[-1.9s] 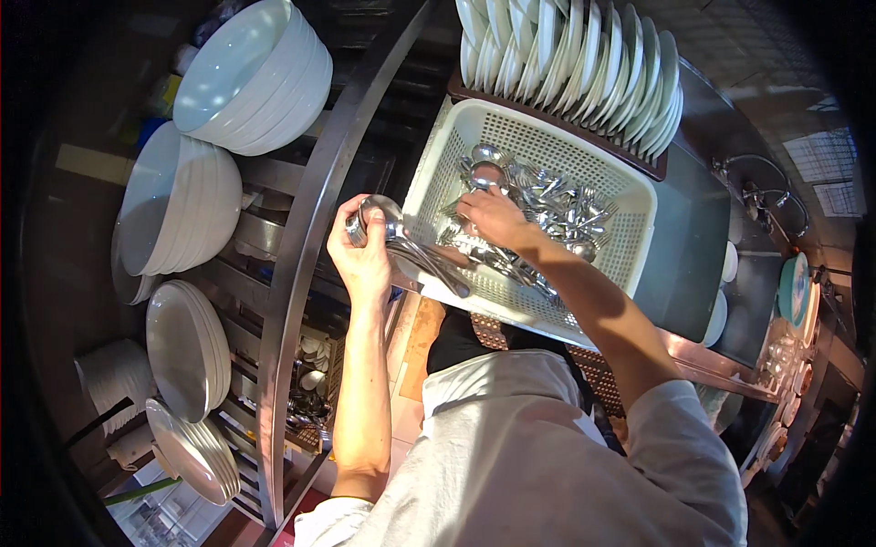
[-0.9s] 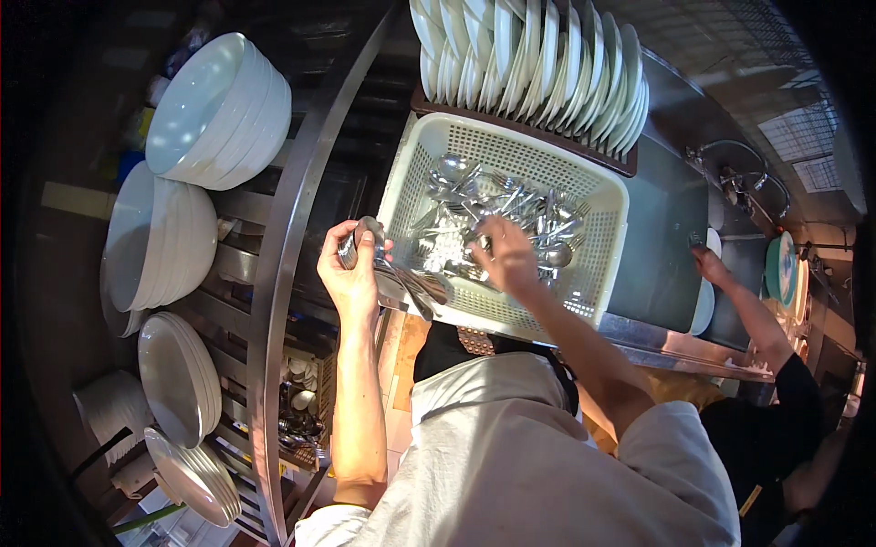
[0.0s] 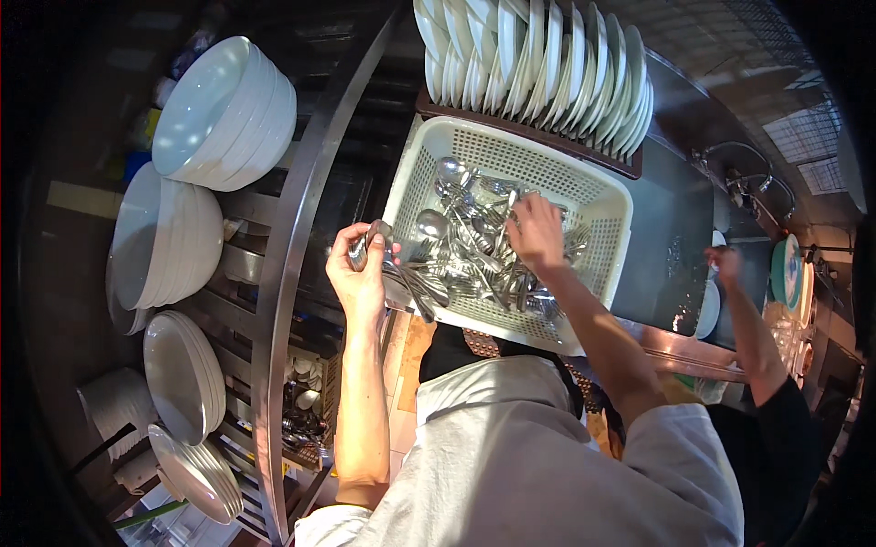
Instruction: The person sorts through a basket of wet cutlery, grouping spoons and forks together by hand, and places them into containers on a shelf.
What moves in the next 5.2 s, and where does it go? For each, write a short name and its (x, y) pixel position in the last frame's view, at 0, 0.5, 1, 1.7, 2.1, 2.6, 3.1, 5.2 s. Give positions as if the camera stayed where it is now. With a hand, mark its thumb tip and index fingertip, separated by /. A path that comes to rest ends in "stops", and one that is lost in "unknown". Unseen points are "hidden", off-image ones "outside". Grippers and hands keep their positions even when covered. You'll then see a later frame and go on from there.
bunch of metal spoons: (391, 265) (377, 277) (385, 265) (407, 260) (439, 251) (424, 255) (408, 270) (532, 222)
left hand: (382, 231)/(376, 224) (365, 243)/(356, 235) (378, 231)/(370, 224) (410, 217)/(401, 212) (464, 221)/(438, 209) (413, 213)/(404, 207) (390, 224)/(388, 224) (535, 180)/(519, 162)
right hand: (516, 219)/(519, 206) (507, 209)/(510, 209) (524, 204)/(519, 192) (529, 201)/(538, 205) (518, 238)/(521, 240) (541, 238)/(539, 222) (501, 219)/(498, 220) (545, 172)/(546, 164)

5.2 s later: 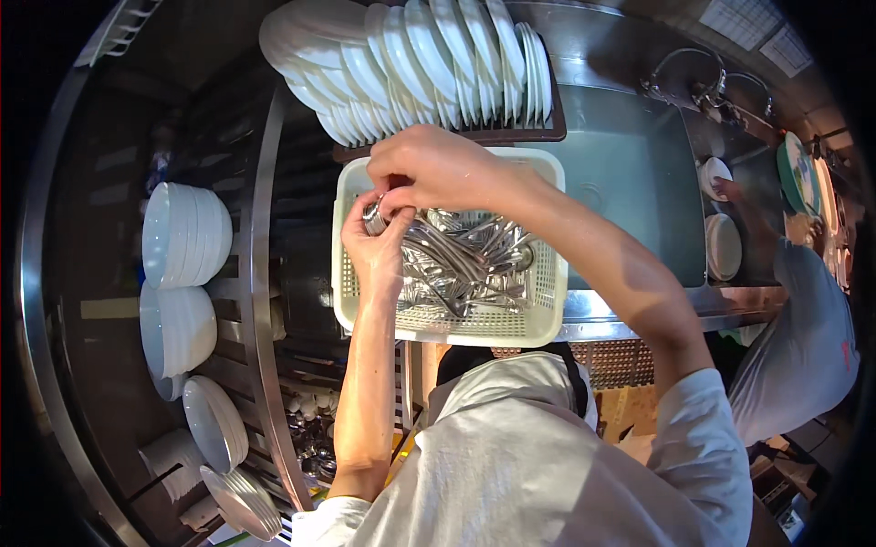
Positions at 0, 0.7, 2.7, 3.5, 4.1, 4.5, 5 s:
bunch of metal spoons: (418, 238) (444, 235) (345, 441) (337, 437) hidden hidden hidden
left hand: (412, 198)/(396, 187) (446, 206)/(433, 192) (326, 440)/(312, 441) (346, 445)/(332, 435) (325, 412)/(315, 411) (472, 280)/(455, 270) (398, 249)/(402, 251)
right hand: (402, 192)/(404, 183) (539, 193)/(520, 203) (435, 348)/(428, 338) (521, 269)/(515, 261) (625, 224)/(622, 222) (591, 215)/(575, 224) (496, 235)/(493, 220)

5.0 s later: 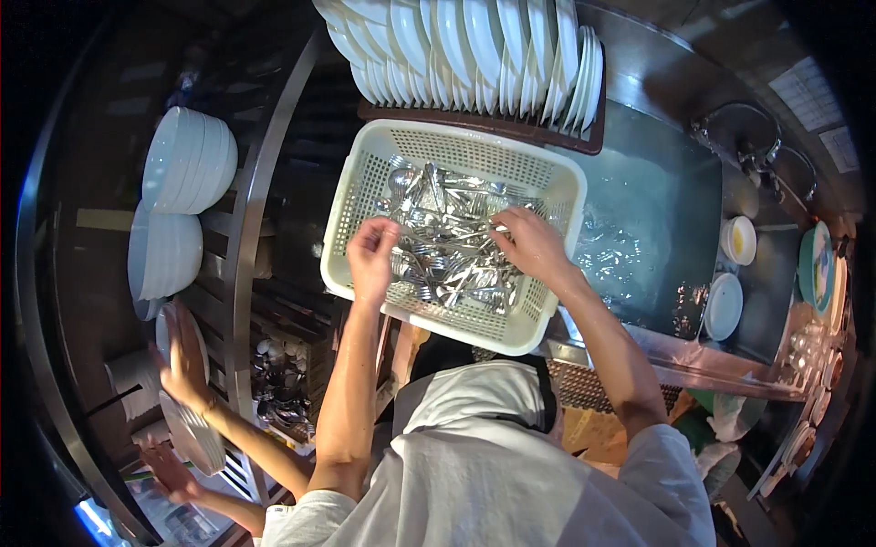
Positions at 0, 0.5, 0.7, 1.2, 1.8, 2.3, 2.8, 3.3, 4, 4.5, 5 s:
bunch of metal forks: hidden hidden (448, 247) (377, 249) (398, 232) (372, 254) (346, 239) (396, 243) (373, 230) (409, 248) (435, 254)
left hand: (395, 221)/(398, 224) (431, 207)/(446, 208) (439, 206)/(463, 208) (362, 217)/(378, 219) (412, 206)/(414, 212) (368, 217)/(378, 228) (341, 202)/(350, 219) (377, 205)/(401, 197) (357, 175)/(378, 177) (352, 194)/(391, 186) (441, 224)/(431, 224)
right hand: (498, 230)/(499, 214) (514, 222)/(510, 210) (451, 224)/(454, 219) (470, 250)/(467, 242) (422, 244)/(427, 240) (461, 277)/(456, 271) (440, 260)/(444, 257) (410, 247)/(410, 239) (471, 228)/(471, 225) (401, 202)/(405, 192) (471, 273)/(463, 262)

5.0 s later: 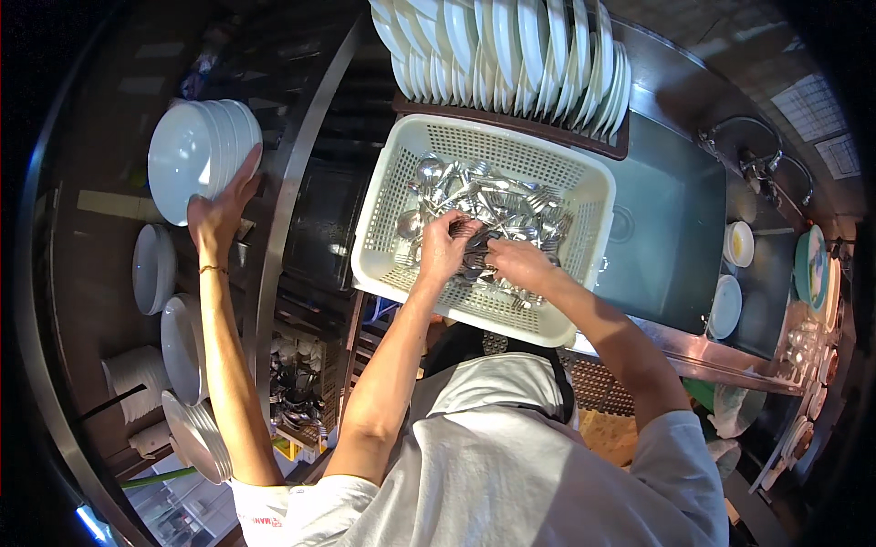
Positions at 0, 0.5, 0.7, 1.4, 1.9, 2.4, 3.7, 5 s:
bunch of metal forks: (472, 249) (435, 222) (434, 220) (433, 237) (445, 235) (383, 243) (427, 249) (395, 224)
left hand: (480, 219)/(468, 219) (447, 182)/(438, 177) (430, 185)/(446, 187) (447, 223)/(448, 230) (452, 229)/(457, 236) (396, 213)/(405, 224) (448, 232)/(448, 241) (400, 188)/(410, 196)
right hand: (501, 270)/(493, 259) (468, 199)/(472, 202) (438, 187)/(441, 197) (459, 268)/(461, 262) (462, 221)/(464, 243) (452, 266)/(453, 263) (496, 256)/(501, 244) (517, 242)/(504, 233)

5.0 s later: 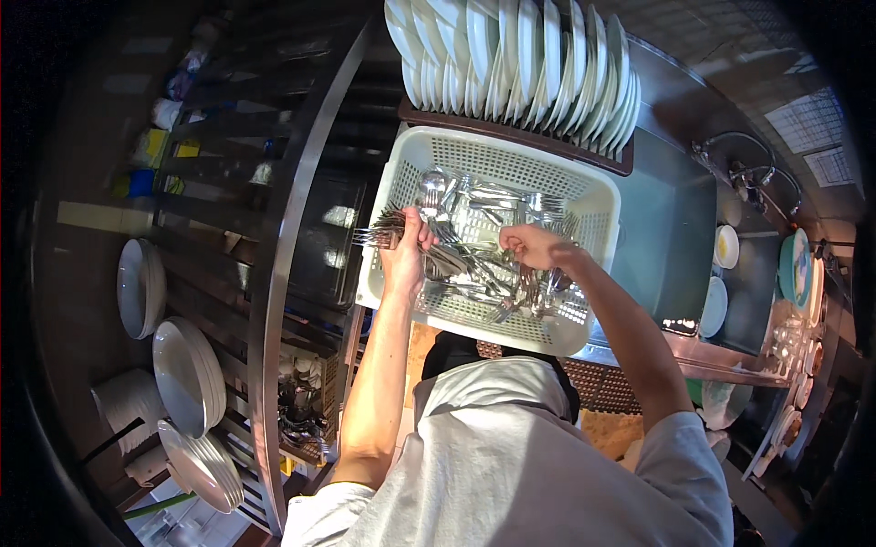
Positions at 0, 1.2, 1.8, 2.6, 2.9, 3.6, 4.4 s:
bunch of metal forks: (407, 239) (444, 250) (450, 249) (451, 243) (468, 216) (465, 249) (456, 234)
left hand: (412, 203)/(421, 210) (465, 224)/(475, 219) (488, 230)/(490, 229) (480, 217)/(489, 224) (489, 183)/(507, 200) (484, 230)/(489, 242) (491, 229)/(481, 224)
right hand: (522, 255)/(509, 245) (481, 235)/(479, 231) (546, 253)/(549, 250) (576, 238)/(577, 236) (505, 174)/(509, 168) (539, 245)/(556, 236) (481, 265)/(483, 235)

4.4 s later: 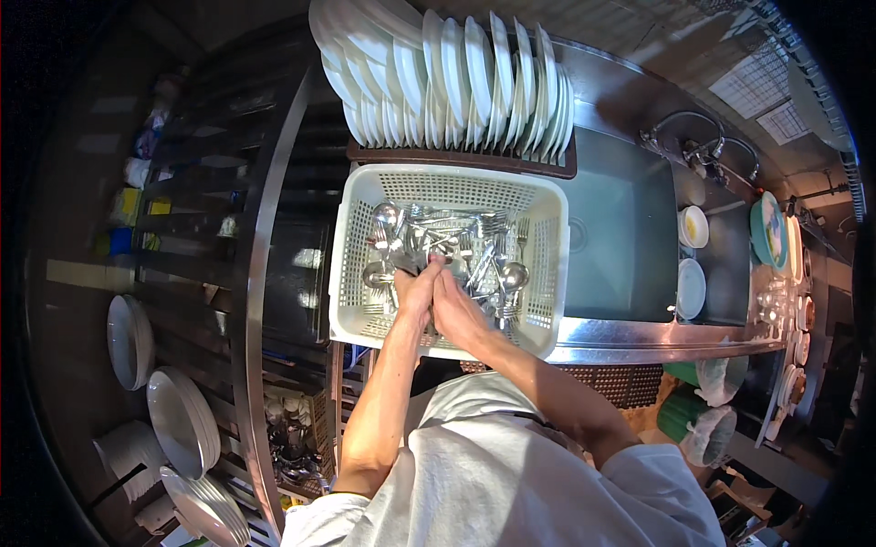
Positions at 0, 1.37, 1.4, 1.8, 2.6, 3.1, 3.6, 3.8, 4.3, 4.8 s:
bunch of metal forks: (415, 263) (416, 286) (414, 286) (411, 286) (421, 286) (382, 268) (397, 272) (391, 282) (397, 282) (410, 282)
left hand: (447, 253)/(438, 250) (426, 266)/(426, 274) (426, 265)/(425, 274) (420, 261)/(421, 270) (452, 282)/(441, 271) (389, 236)/(394, 237) (404, 245)/(402, 228) (411, 275)/(406, 263) (388, 247)/(392, 248) (422, 254)/(420, 255)
right hand: (442, 288)/(440, 259) (530, 226)/(523, 222) (533, 228)/(528, 227) (532, 223)/(522, 222) (507, 212)/(516, 215) (509, 173)/(512, 172) (414, 220)/(415, 209) (466, 290)/(470, 280) (457, 259)/(442, 244) (428, 275)/(422, 263)

